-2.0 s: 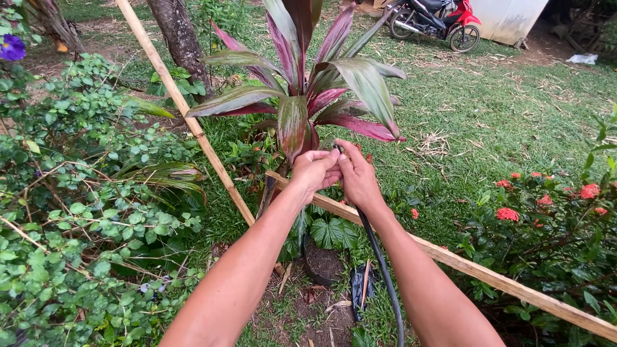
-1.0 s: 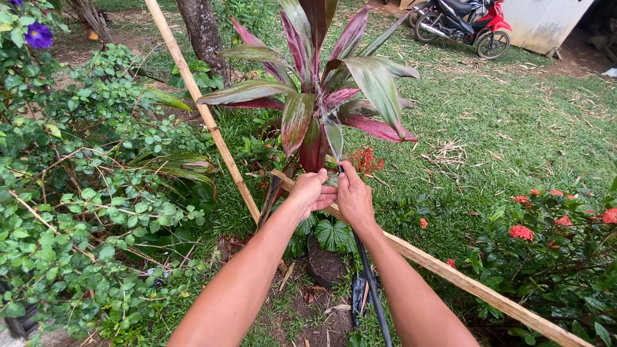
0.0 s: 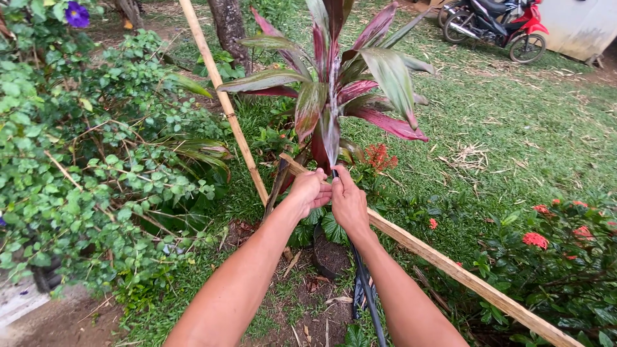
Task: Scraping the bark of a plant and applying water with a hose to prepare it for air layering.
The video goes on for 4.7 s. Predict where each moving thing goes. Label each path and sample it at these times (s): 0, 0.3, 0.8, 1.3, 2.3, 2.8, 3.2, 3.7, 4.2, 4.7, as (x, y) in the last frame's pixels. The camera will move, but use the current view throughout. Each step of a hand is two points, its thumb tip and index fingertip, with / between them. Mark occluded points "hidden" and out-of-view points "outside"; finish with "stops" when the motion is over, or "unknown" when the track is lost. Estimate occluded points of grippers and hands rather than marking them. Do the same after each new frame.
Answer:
black garden hose: (359, 264) (354, 273) (364, 292) (351, 306) (252, 328) outside outside (132, 326) (143, 314) outside
left hand: (321, 169)/(328, 178) (308, 171)/(317, 179) (305, 190)/(313, 201) (286, 208)/(293, 217) (180, 238)/(196, 245) (40, 279)/(63, 284) (23, 281)/(47, 288) (67, 244)/(93, 256) (62, 241)/(86, 250) outside/(19, 290)
right hand: (337, 179)/(335, 165) (324, 187)/(321, 173) (331, 202)/(327, 187) (306, 217)/(300, 201) (176, 243)/(171, 224) (62, 282)/(69, 258) (32, 288)/(43, 265) (42, 231)/(52, 211) (56, 240)/(64, 219) outside

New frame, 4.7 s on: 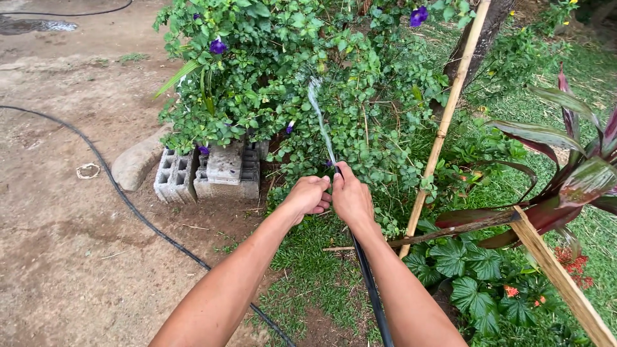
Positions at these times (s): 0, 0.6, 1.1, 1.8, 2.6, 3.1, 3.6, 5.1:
black garden hose: (362, 258) (259, 222) (207, 207) (202, 149) (155, 121) (90, 91) (57, 96) (1, 38)
left hand: (327, 178)/(330, 189) (229, 136)/(230, 145) (152, 114)/(160, 124) (154, 75)/(160, 85) (166, 56)/(170, 70) (152, 52)/(160, 65) (133, 58)/(144, 70) (83, 29)/(90, 44)
right hand: (337, 175)/(338, 163) (239, 138)/(249, 129) (193, 125)/(205, 119) (203, 88)/(212, 86) (177, 66)/(190, 64) (124, 47)/(142, 46) (101, 59)/(112, 57) (35, 17)/(49, 18)

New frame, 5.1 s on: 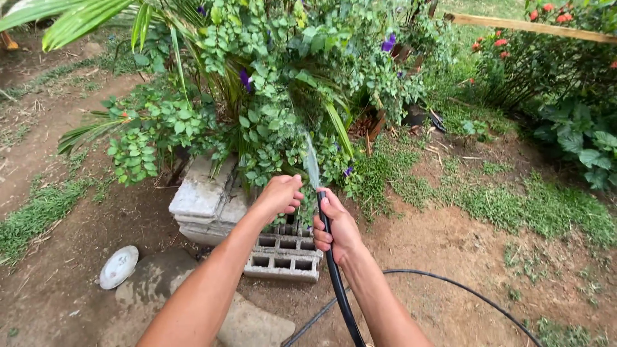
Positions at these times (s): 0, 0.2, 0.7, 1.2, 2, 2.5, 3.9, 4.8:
black garden hose: (334, 270) (330, 287) (330, 335) outside outside outside (77, 265) outside
left hand: (298, 177)/(301, 187) (288, 182)/(290, 190) (282, 215)/(275, 214) (324, 286)/(323, 307) (283, 309)/(282, 334) (226, 270)/(224, 290) (99, 193)/(93, 206) (25, 225)/(9, 241)
right hand: (325, 198)/(316, 188) (323, 207)/(313, 196) (329, 244)/(318, 232) (332, 288)/(322, 269) (275, 306)/(264, 292) (221, 281)/(209, 256) (95, 200)/(98, 177) (28, 227)/(40, 201)

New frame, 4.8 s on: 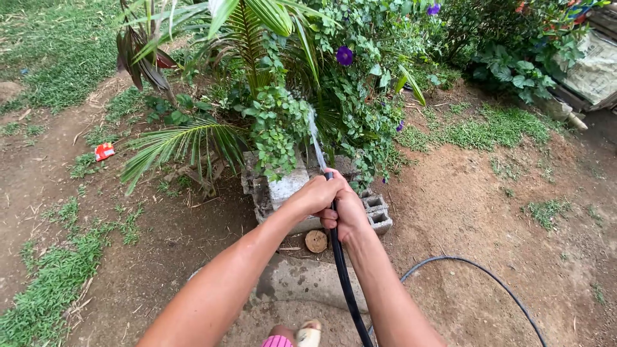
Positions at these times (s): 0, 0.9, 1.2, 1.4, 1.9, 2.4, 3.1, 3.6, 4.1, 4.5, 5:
black garden hose: (339, 260) (233, 221) (205, 206) (201, 200) (195, 203) (182, 214) (114, 261) (60, 263) (52, 235) (16, 204) (41, 174)
left hand: (340, 182)/(333, 199) (241, 137)/(244, 155) (227, 127)/(224, 145) (226, 128)/(222, 146) (222, 140)/(217, 156) (210, 149)/(204, 165) (149, 181)/(145, 204) (76, 189)/(78, 211) (59, 176)/(79, 189) (22, 146)/(45, 160) (66, 131)/(74, 147)
right hand: (332, 187)/(326, 166) (235, 143)/(235, 132) (220, 134)/(219, 125) (216, 133)/(216, 125) (213, 144)/(215, 134) (197, 152)/(197, 144) (130, 191)/(138, 179) (83, 178)/(90, 164) (74, 151)/(82, 139) (40, 124)/(55, 110) (61, 104)/(67, 98)

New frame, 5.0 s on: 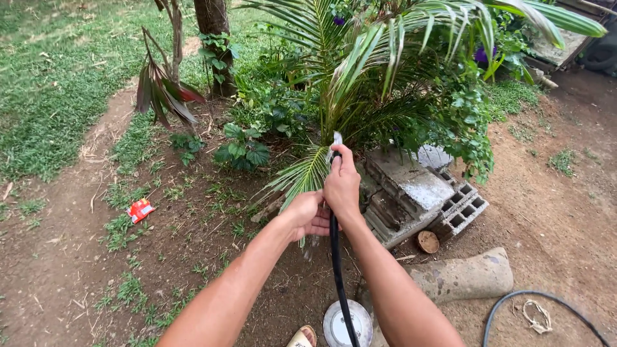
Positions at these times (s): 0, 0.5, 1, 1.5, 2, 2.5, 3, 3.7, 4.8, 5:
black garden hose: (335, 249) (345, 193) (339, 176) (328, 181) (317, 171) (337, 181) (355, 186) (339, 188) (305, 177) (313, 174)
left hand: (322, 189)/(334, 205) (332, 127)/(333, 138) (332, 112)/(336, 123) (309, 108)/(302, 115) (302, 97)/(296, 104) (320, 104)/(315, 110) (348, 116)/(341, 121) (337, 125)/(334, 125) (295, 113)/(291, 115) (307, 116)/(302, 118)
right hand: (337, 156)/(332, 147) (346, 125)/(343, 120) (339, 117)/(338, 113) (327, 108)/(325, 106) (319, 100)/(319, 96) (345, 110)/(345, 107) (371, 121)/(369, 117) (344, 124)/(342, 121) (301, 106)/(300, 104) (315, 108)/(315, 106)

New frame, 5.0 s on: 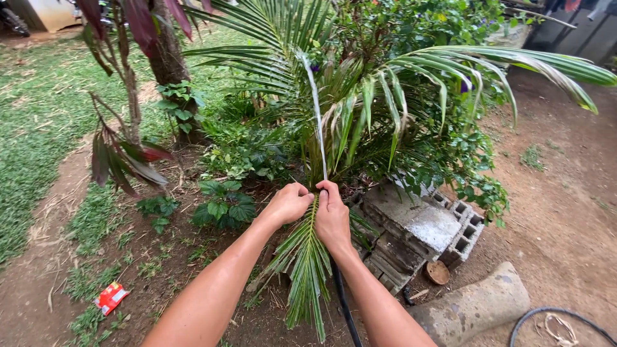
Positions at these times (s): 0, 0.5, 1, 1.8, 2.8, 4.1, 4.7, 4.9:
black garden hose: (336, 272) (356, 272) (367, 280) (409, 293) (408, 307) (437, 326) (423, 331) (403, 327)
left hand: (312, 195)/(304, 194) (336, 199)/(328, 198) (366, 197)/(363, 200) (406, 209)/(400, 214) (399, 219)/(392, 224) (434, 228)/(420, 230) (419, 238)/(409, 239) (393, 234)/(382, 244)
right hand: (324, 191)/(321, 186) (351, 194)/(348, 190) (368, 198)/(363, 193) (419, 210)/(413, 205) (413, 222)/(407, 216) (445, 236)/(436, 232) (420, 234)/(413, 228) (394, 233)/(385, 229)

